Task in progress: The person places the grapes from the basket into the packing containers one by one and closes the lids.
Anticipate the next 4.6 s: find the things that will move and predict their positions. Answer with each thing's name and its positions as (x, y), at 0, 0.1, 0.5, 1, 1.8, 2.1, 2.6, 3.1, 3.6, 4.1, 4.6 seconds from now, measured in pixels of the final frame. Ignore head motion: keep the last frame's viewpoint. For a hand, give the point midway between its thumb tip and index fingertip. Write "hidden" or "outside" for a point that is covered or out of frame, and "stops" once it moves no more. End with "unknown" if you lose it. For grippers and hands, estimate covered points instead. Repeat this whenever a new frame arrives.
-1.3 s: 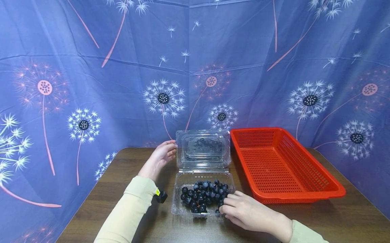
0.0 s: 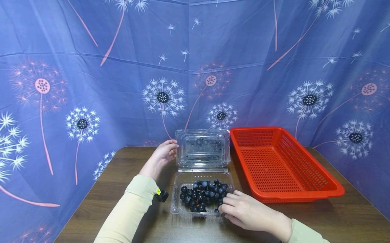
left hand: (181, 145) (180, 145) (180, 146) (179, 147) (178, 150) (177, 151) (177, 154) (177, 156) (177, 158) stops
right hand: (227, 218) (227, 218) (228, 218) (227, 218) (226, 197) (227, 185) (226, 167) (224, 157) (222, 149) stops

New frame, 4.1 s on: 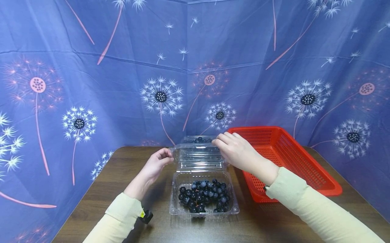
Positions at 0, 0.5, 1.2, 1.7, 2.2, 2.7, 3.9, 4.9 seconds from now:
clear plastic clamshell container: (202, 178) (203, 179) (203, 180) (203, 182) (203, 183) (203, 185) (203, 189) (202, 190)
left hand: (174, 159) (175, 159) (172, 164) (172, 174) (174, 181) (175, 186) stops
right hand: (220, 145) (220, 146) (221, 148) (221, 152) (222, 155) (224, 160) (224, 175) (225, 188)

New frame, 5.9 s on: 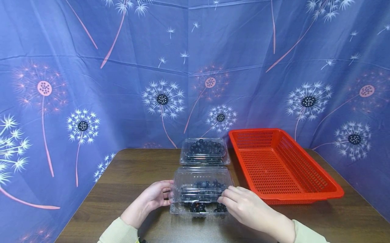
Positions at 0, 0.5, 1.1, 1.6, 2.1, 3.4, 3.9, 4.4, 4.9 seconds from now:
left hand: (177, 186) (177, 187) (176, 189) (177, 195) (177, 203) (177, 207) stops
right hand: (226, 204) (225, 209) (225, 213) (225, 215) (226, 215) (234, 215) (242, 215) (247, 215) (245, 211)

